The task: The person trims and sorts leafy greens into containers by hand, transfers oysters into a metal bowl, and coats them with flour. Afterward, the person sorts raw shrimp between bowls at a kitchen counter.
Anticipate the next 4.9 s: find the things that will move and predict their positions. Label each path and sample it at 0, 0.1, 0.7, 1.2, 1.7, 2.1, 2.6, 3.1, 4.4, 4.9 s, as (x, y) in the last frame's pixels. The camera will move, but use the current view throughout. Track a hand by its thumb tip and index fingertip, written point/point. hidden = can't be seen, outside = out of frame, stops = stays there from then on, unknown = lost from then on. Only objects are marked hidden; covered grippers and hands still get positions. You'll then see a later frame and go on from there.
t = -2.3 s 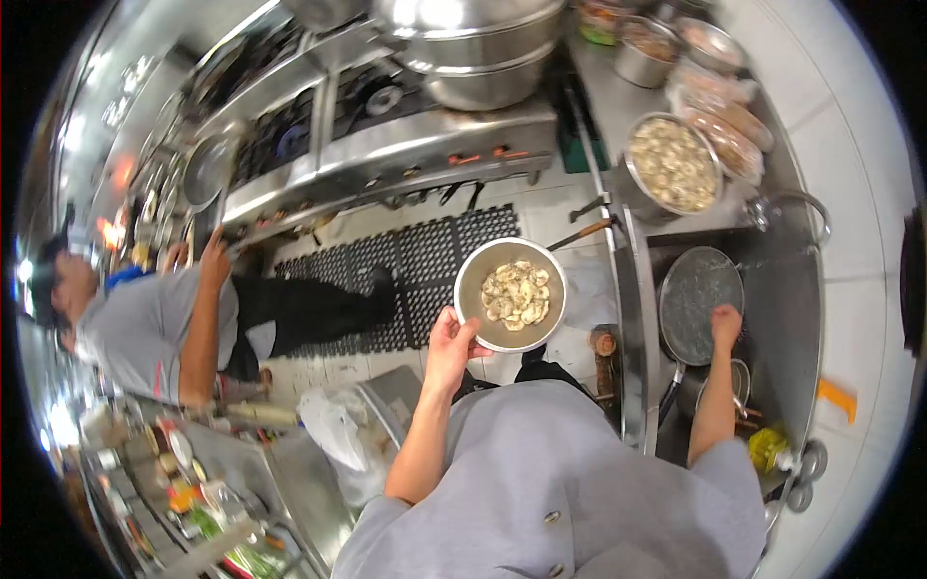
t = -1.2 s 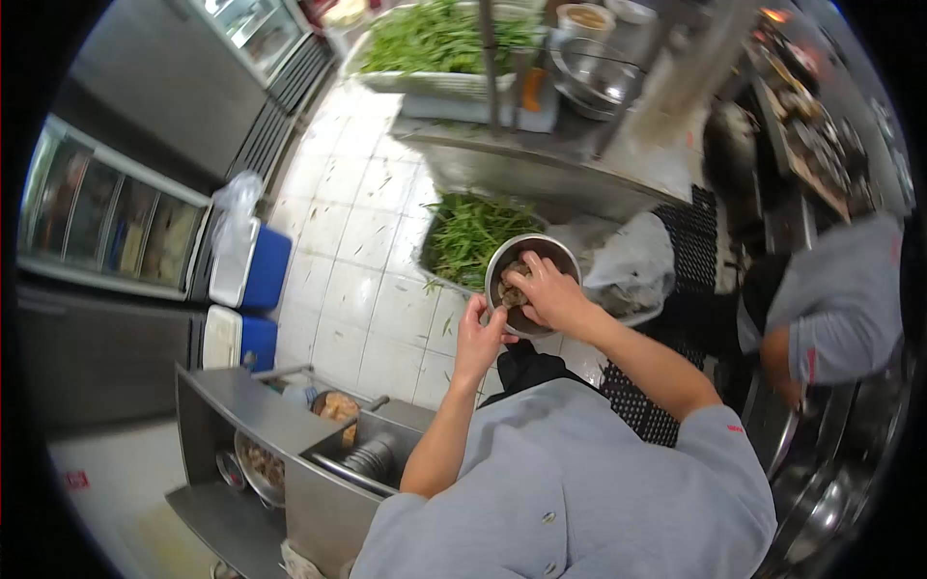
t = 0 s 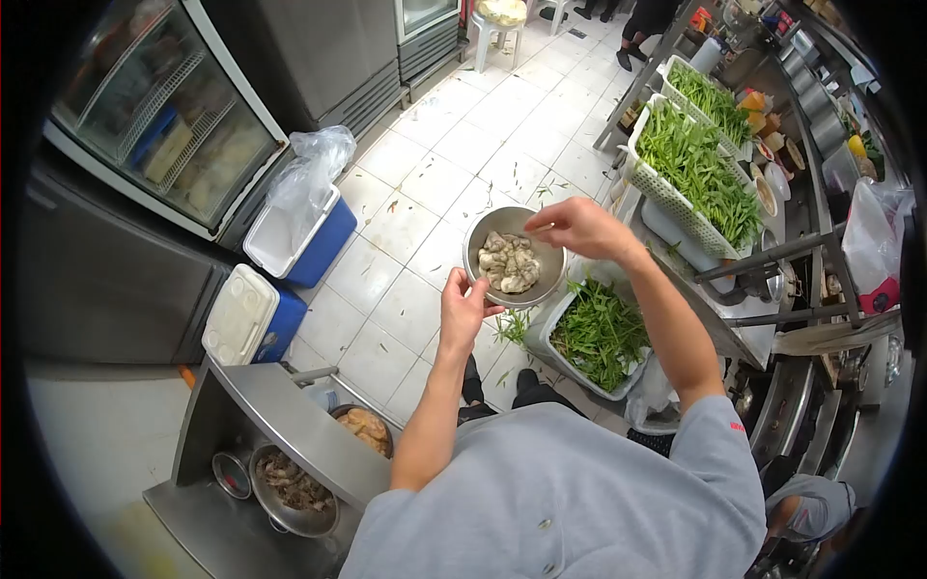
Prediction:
small metal bowl: (514, 258) (524, 252) (565, 181) (529, 109) (561, 51) (636, 28) (663, 28) (707, 40) (724, 57) (725, 64)
portion of shucked oysters: (508, 262) (518, 254) (552, 191) (521, 119) (557, 55) (640, 18) (662, 28) (705, 39) (723, 56) (724, 63)
left hand: (487, 276)/(482, 280) (497, 270)/(492, 275) (537, 189)/(531, 190) (505, 113)/(499, 114) (538, 47)/(533, 46) (616, 19)/(615, 18) (646, 17)/(646, 17) (692, 27)/(695, 30) (712, 42)/(714, 48) (712, 48)/(714, 53)
right hand: (546, 236)/(529, 222) (543, 244)/(526, 227) (564, 192)/(549, 176) (533, 115)/(530, 114) (567, 52)/(568, 53) (643, 11)/(643, 13) (756, 12)/(759, 17) (830, 81)/(834, 86) (830, 99)/(833, 105) (841, 97)/(845, 103)

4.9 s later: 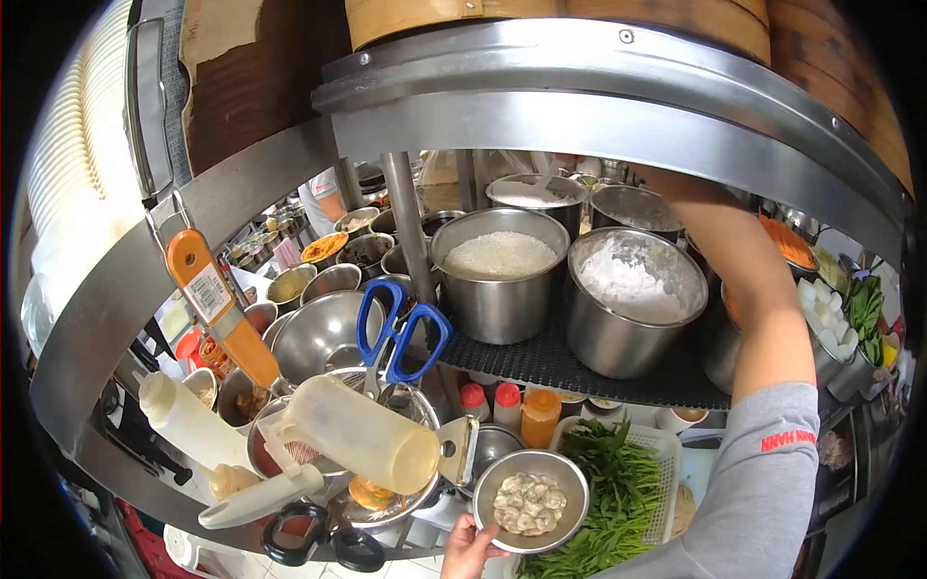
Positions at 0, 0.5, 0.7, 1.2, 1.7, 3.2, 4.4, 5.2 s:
small metal bowl: (530, 501) (522, 501) (519, 502) (521, 504) (519, 505) (575, 510) (508, 562) outside
portion of shucked oysters: (529, 504) (520, 503) (516, 503) (520, 507) (518, 509) (569, 523) (505, 565) outside
white plastic scoop: (547, 177) (536, 177) (546, 172) (553, 188) (549, 183) (599, 496) hidden hidden
left hand: (487, 527)/(488, 517) (482, 530)/(482, 515) (479, 528)/(479, 515) (481, 531)/(483, 519) (481, 533)/(479, 517) (514, 521)/(514, 517) outside outside
right hand: (579, 153)/(584, 149) (576, 153)/(584, 144) (585, 147)/(594, 136) (546, 184)/(553, 169) (573, 162)/(592, 152) (671, 508)/(669, 492) (619, 481)/(598, 460) outside

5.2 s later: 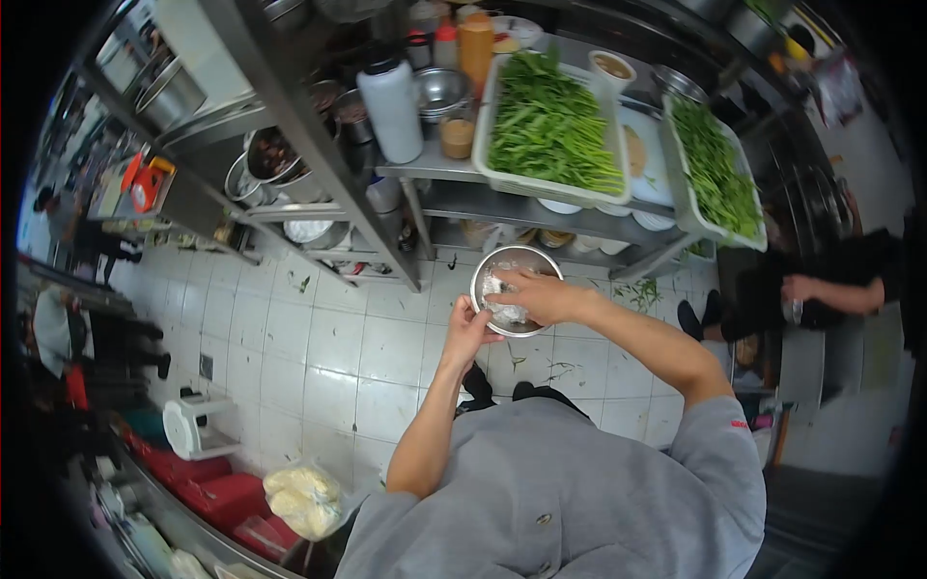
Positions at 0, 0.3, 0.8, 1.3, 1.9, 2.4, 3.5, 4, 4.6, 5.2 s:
small metal bowl: (517, 291) (578, 321) (639, 378) (610, 384) (598, 387) (613, 383) (605, 384) (618, 380) (612, 378) (596, 387)
portion of shucked oysters: (507, 297) (570, 324) (624, 378) (601, 384) (592, 384) (606, 384) (591, 382) (602, 380) (606, 383) (586, 385)
left hand: (492, 311)/(486, 305) (554, 334)/(549, 328) (613, 388)/(610, 381) (587, 392)/(581, 387) (577, 391)/(568, 387) (588, 392)/(582, 387) (579, 391)/(573, 386) (590, 391)/(586, 386) (589, 388)/(584, 381) (575, 398)/(569, 392)
right hand: (529, 312)/(495, 296) (581, 326)/(572, 306) (630, 380)/(622, 363) (609, 407)/(593, 396) (579, 407)/(571, 389) (608, 373)/(603, 355) (592, 395)/(582, 383) (600, 382)/(594, 368) (618, 375)/(610, 362) (589, 389)/(588, 369)

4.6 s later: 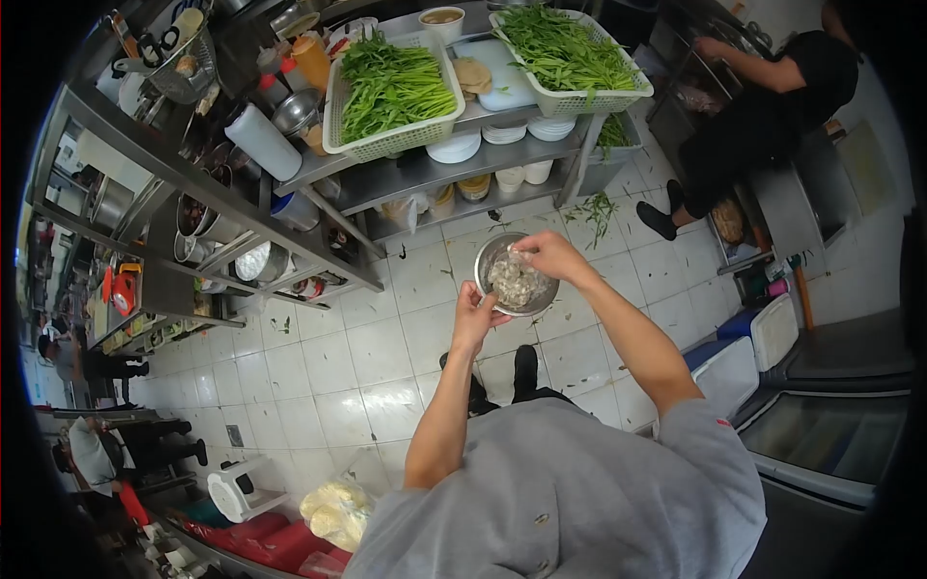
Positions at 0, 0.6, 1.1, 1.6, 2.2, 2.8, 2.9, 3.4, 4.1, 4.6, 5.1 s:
small metal bowl: (517, 274) (514, 292) (517, 302) (501, 305) (503, 295) (501, 291) (509, 287) (507, 287) (541, 279) (523, 273) (508, 263)
portion of shucked oysters: (513, 281) (508, 295) (513, 304) (502, 305) (506, 302) (500, 298) (507, 297) (505, 291) (532, 288) (520, 270) (502, 265)
left hand: (496, 292)/(489, 287) (497, 310)/(488, 306) (496, 312)/(487, 309) (485, 315)/(476, 314) (483, 310)/(473, 309) (481, 309)/(474, 305) (485, 305)/(477, 302) (485, 303)/(478, 300) (518, 298)/(511, 290) (501, 293)/(494, 284) (485, 282)/(479, 274)
right hand: (520, 268)/(508, 260) (513, 298)/(502, 279) (519, 318)/(500, 304) (509, 324)/(488, 318) (494, 296)/(483, 284) (502, 282)/(496, 272) (501, 287)/(498, 276) (507, 297)/(491, 279) (538, 296)/(519, 278) (514, 296)/(514, 288) (498, 282)/(496, 257)

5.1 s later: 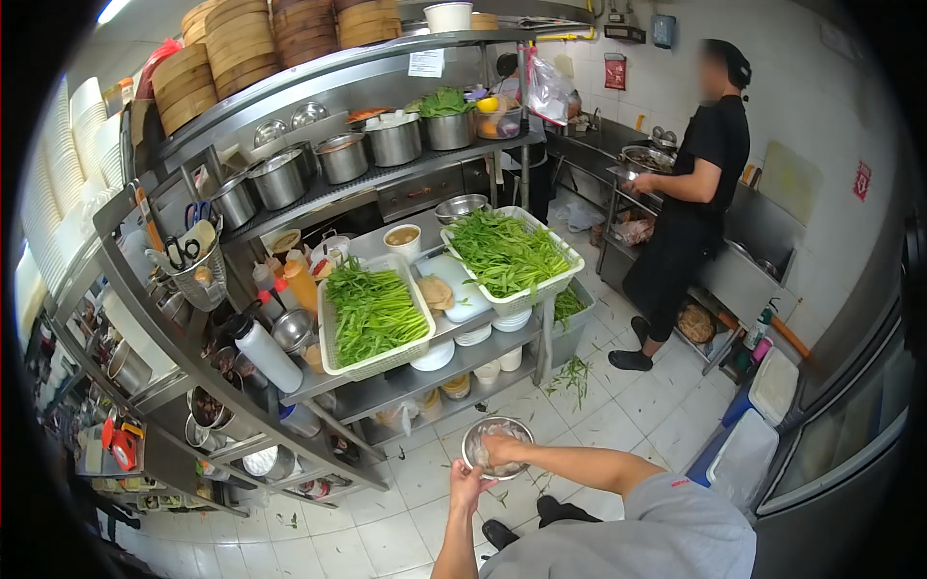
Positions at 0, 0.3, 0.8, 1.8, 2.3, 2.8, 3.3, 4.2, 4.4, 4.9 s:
small metal bowl: (497, 447) (492, 441) (503, 423) (492, 429) (483, 431) (473, 434) (469, 439) (472, 418) (490, 412) (546, 367)
portion of shucked oysters: (492, 450) (488, 446) (497, 429) (492, 436) (482, 440) (474, 438) (466, 444) (472, 430) (490, 422) (541, 381)
left hand: (480, 467)/(474, 462) (479, 462)/(471, 458) (488, 446)/(482, 440) (478, 450)/(470, 448) (470, 453)/(463, 451) (461, 455)/(454, 453) (456, 459)/(449, 457) (459, 437)/(453, 435) (479, 428)/(473, 426) (528, 380)/(523, 378)
right hand: (493, 464)/(486, 445) (494, 458)/(490, 446) (491, 436)/(491, 433) (492, 427)/(479, 422) (491, 438)/(474, 435) (492, 448)/(480, 448) (487, 452)/(480, 452) (483, 433)/(463, 425) (494, 421)/(488, 415) (546, 378)/(535, 374)

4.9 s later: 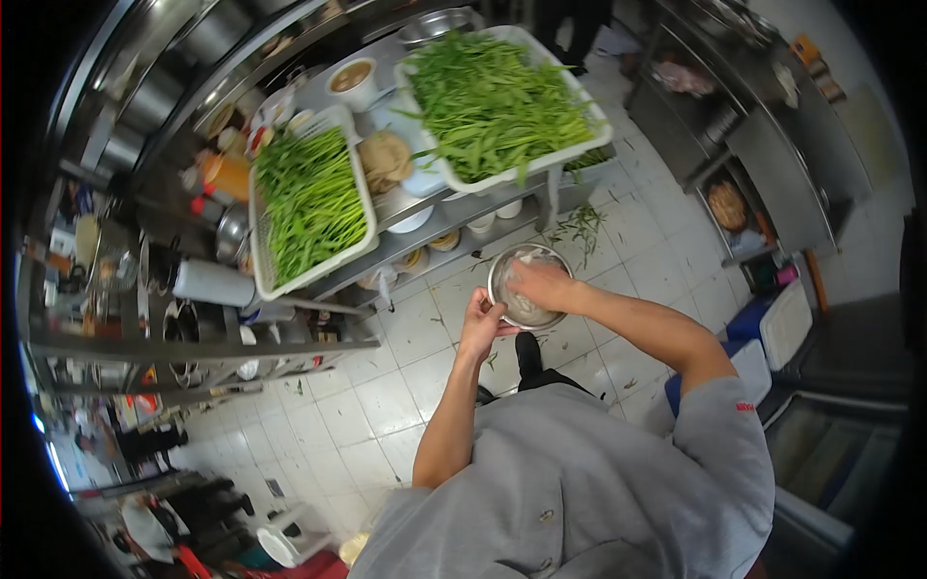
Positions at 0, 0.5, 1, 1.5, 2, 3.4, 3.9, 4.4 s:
small metal bowl: (530, 287) (620, 257) (648, 166) (449, 38) hidden hidden hidden hidden
portion of shucked oysters: (524, 297) (604, 261) (652, 175) (453, 46) hidden hidden hidden hidden
left hand: (503, 304)/(497, 298) (591, 266)/(586, 259) (607, 172)/(601, 166) (409, 54)/(406, 54) (345, 51)/(345, 51) (687, 93)/(674, 93) (732, 112)/(728, 108) (724, 210)/(720, 217)
right hand: (532, 294)/(518, 285) (609, 270)/(597, 247) (666, 122)/(658, 110) outside (731, 87)/(727, 81) (862, 252)/(860, 247) (848, 168)/(845, 168) (803, 101)/(804, 101)

